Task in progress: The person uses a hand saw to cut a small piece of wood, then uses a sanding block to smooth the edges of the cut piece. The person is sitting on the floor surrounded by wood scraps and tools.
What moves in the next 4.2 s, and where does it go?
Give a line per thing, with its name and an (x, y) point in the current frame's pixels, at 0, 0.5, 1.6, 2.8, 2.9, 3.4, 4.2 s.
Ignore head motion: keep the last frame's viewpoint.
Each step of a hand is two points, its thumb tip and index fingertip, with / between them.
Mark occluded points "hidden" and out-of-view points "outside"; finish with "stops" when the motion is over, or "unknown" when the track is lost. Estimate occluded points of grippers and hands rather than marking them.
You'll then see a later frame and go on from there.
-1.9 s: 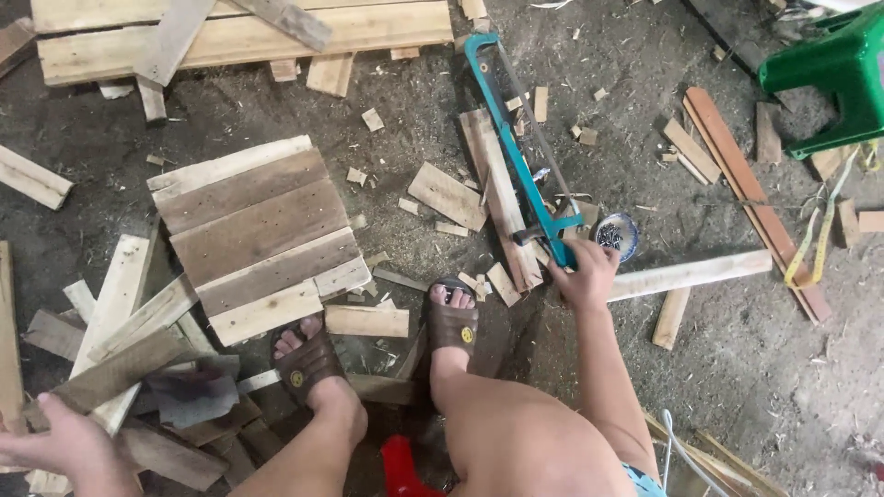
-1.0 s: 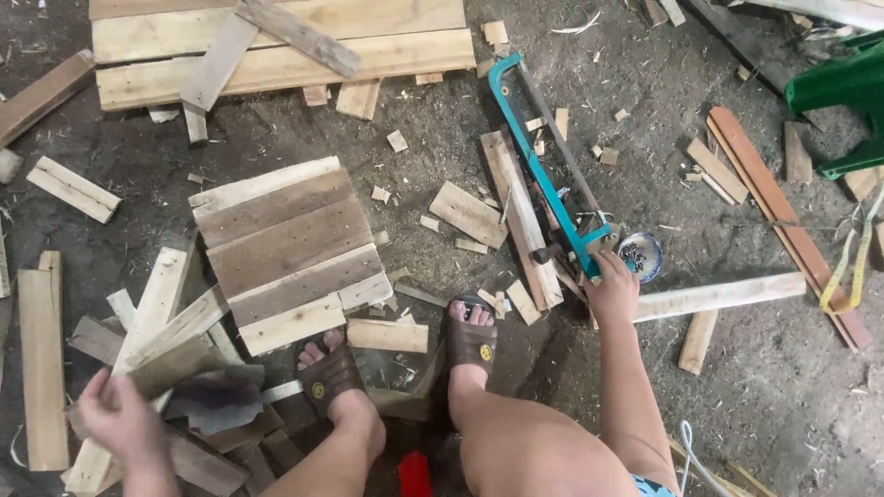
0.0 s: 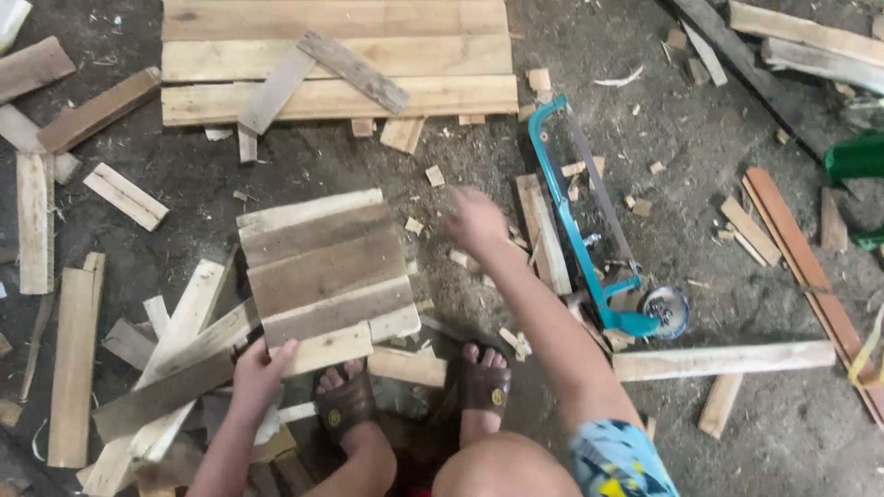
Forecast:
short yellowish wood slat: (402, 133) (402, 133) (429, 136) (484, 217) (483, 218) (488, 231) (455, 244)
left hand: (293, 342)/(293, 339) (291, 347)/(284, 339) (293, 344)/(275, 333) (292, 347)/(283, 332) (291, 348)/(282, 334) stops
right hand: (449, 217)/(449, 190) (386, 175)/(378, 139) (411, 157)/(452, 126) (509, 238)/(504, 246) (510, 236)/(503, 253) (515, 252)/(507, 262) (458, 296)/(453, 284)

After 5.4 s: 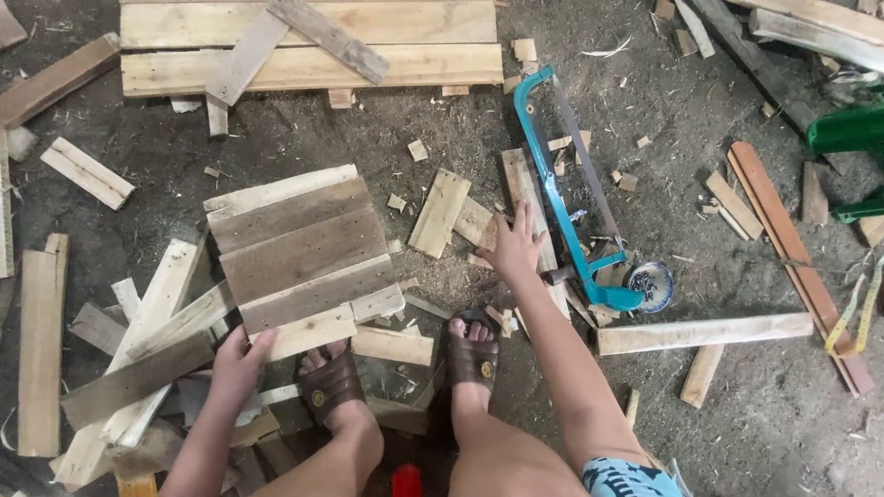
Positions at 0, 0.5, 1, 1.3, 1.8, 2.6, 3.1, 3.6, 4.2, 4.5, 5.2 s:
short light wood slat with nail holes: (475, 222) (475, 222) (485, 210) (488, 205) (482, 216) (460, 207) (469, 214) (469, 250) (463, 214) (464, 219) (407, 291)
left hand: (277, 327)/(258, 317) (275, 328)/(258, 317) (273, 329)/(261, 317) (275, 329)/(265, 320) (275, 328)/(267, 322) (275, 327)/(262, 321) (276, 327)/(262, 322) (276, 326)/(264, 322) (276, 326)/(273, 342) (280, 331)/(270, 349) (349, 297)/(356, 285)
right hand: (475, 254)/(496, 216) (474, 261)/(498, 226) (476, 240)/(506, 209) (469, 237)/(502, 201) (463, 247)/(496, 213) (446, 237)/(472, 202) (448, 252)/(482, 208) (479, 251)/(482, 247) (480, 221)/(481, 220) (479, 228)/(474, 222) (422, 276)/(414, 265)

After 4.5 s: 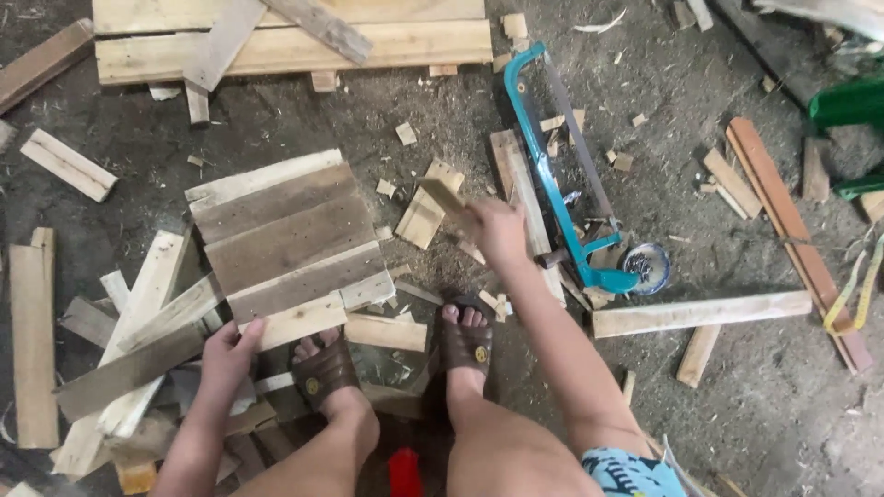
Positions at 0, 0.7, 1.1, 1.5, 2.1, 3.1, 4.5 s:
short light wood slat with nail holes: (452, 204) (390, 279) (321, 282) (329, 290) (319, 298) (319, 298) (327, 282)
grey and maroon sandpaper: (188, 391) (188, 391) (188, 391) (188, 391) (188, 391) (331, 372) (331, 278)
left hand: (267, 321)/(258, 339) (332, 285)/(339, 273) (274, 319)/(285, 314) (275, 325)/(281, 329) (156, 416)/(130, 414) (339, 386)/(331, 360) (329, 333)/(286, 303)
right hand: (467, 214)/(462, 207) (406, 263)/(398, 252) (509, 238)/(518, 241) (521, 291)/(530, 280) (457, 302)/(462, 309) (365, 372)/(352, 358) (344, 316)/(320, 292)

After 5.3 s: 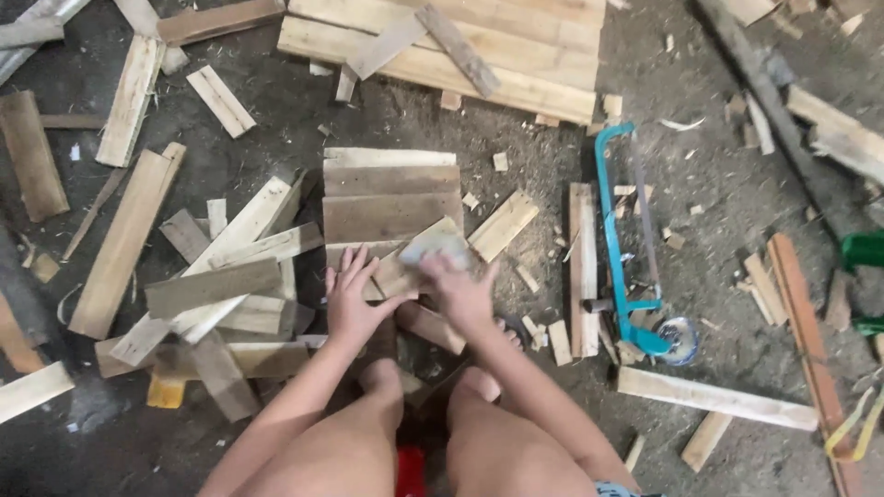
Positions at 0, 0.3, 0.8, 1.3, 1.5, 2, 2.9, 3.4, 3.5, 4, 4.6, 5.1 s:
short light wood slat with nail holes: (414, 260) (415, 261) (419, 258) (402, 276) (406, 279) (434, 269) (446, 270) (449, 267) (443, 277) (426, 275) (423, 284) (422, 289)
grey and maroon sandpaper: (435, 250) (458, 235) (469, 232) (414, 230) (422, 230) (425, 258) (480, 242) (445, 280) (488, 249) (485, 249) (459, 248) (453, 249)
left hand: (406, 299)/(379, 260) (407, 300)/(379, 260) (407, 294)/(385, 266) (406, 292)/(392, 308) (407, 296)/(393, 309) (404, 299)/(401, 294) (411, 294)/(422, 285) (417, 301)/(420, 299) (414, 303)/(424, 297) (371, 304)/(367, 296) (415, 320)/(422, 317) (417, 321)/(419, 317)
right hand: (430, 279)/(422, 266) (449, 257)/(455, 240) (473, 253)/(463, 259) (416, 246)/(419, 235) (431, 258)/(420, 236) (434, 295)/(419, 272) (474, 275)/(473, 269) (445, 317)/(432, 301) (474, 278)/(480, 251) (482, 278)/(475, 254) (464, 282)/(446, 257) (451, 257)/(488, 257)

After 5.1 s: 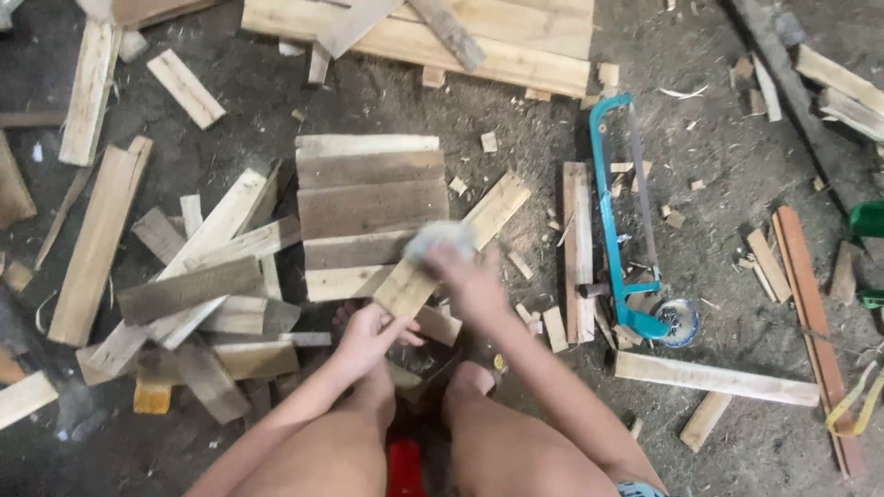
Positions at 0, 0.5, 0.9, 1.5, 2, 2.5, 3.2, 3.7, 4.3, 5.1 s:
short light wood slat with nail holes: (410, 284) (427, 261) (422, 261) (411, 277) (416, 267) (415, 276) (423, 270) (419, 283) (419, 289) (398, 296)
grey and maroon sandpaper: (441, 243) (396, 289) (418, 276) (474, 237) (495, 222) (440, 224) (464, 234) (444, 268) (460, 255) (431, 260)
left hand: (406, 318)/(409, 313) (404, 323)/(399, 297) (391, 318)/(396, 309) (401, 315)/(405, 309) (396, 311)/(399, 305) (395, 315)/(381, 329) (391, 291)/(400, 279) (401, 291)/(407, 280) (381, 309)/(391, 287) (369, 313)/(373, 299)
right hand: (439, 251)/(480, 248) (401, 329)/(383, 311) (420, 305)/(400, 295) (456, 279)/(454, 246) (493, 247)/(491, 217) (439, 270)/(422, 250) (470, 258)/(464, 226) (458, 294)/(438, 269) (466, 279)/(460, 270) (430, 297)/(410, 279)

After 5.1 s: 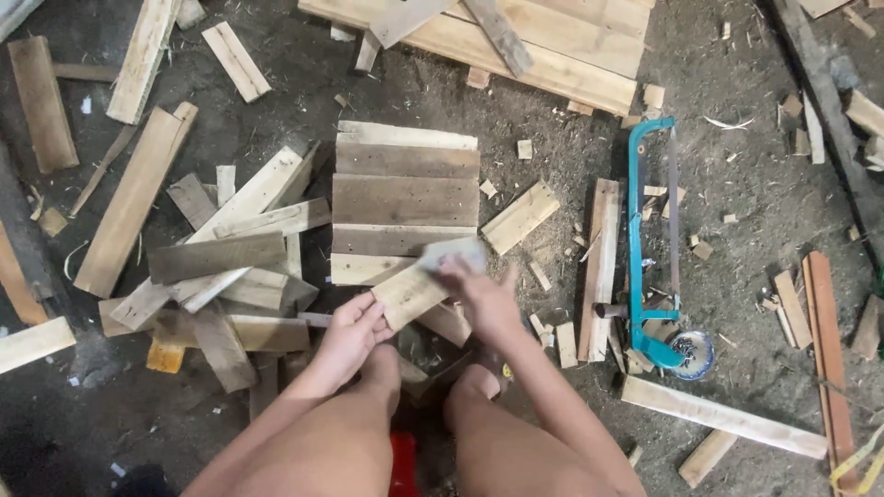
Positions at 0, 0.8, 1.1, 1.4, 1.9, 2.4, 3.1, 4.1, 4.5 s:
short light wood slat with nail holes: (414, 290) (431, 283) (426, 286) (427, 276) (423, 276) (426, 277) (441, 267) (429, 270) (428, 258)
grey and maroon sandpaper: (452, 258) (437, 270) (433, 264) (518, 244) (536, 265) (537, 263) (440, 291) (485, 249) (421, 272)
left hand: (384, 303)/(389, 290) (393, 300)/(401, 293) (397, 300)/(405, 298) (388, 299)/(392, 289) (399, 296)/(392, 284) (386, 291)/(386, 298) (394, 291)/(402, 292) (396, 292)/(403, 301) (397, 300)/(409, 301)
right hand: (446, 295)/(428, 275) (449, 300)/(436, 294) (430, 301)/(427, 289) (515, 263)/(517, 253) (545, 273)/(536, 274) (540, 279)/(532, 282) (453, 317)/(435, 302) (483, 289)/(478, 254) (429, 306)/(405, 287)

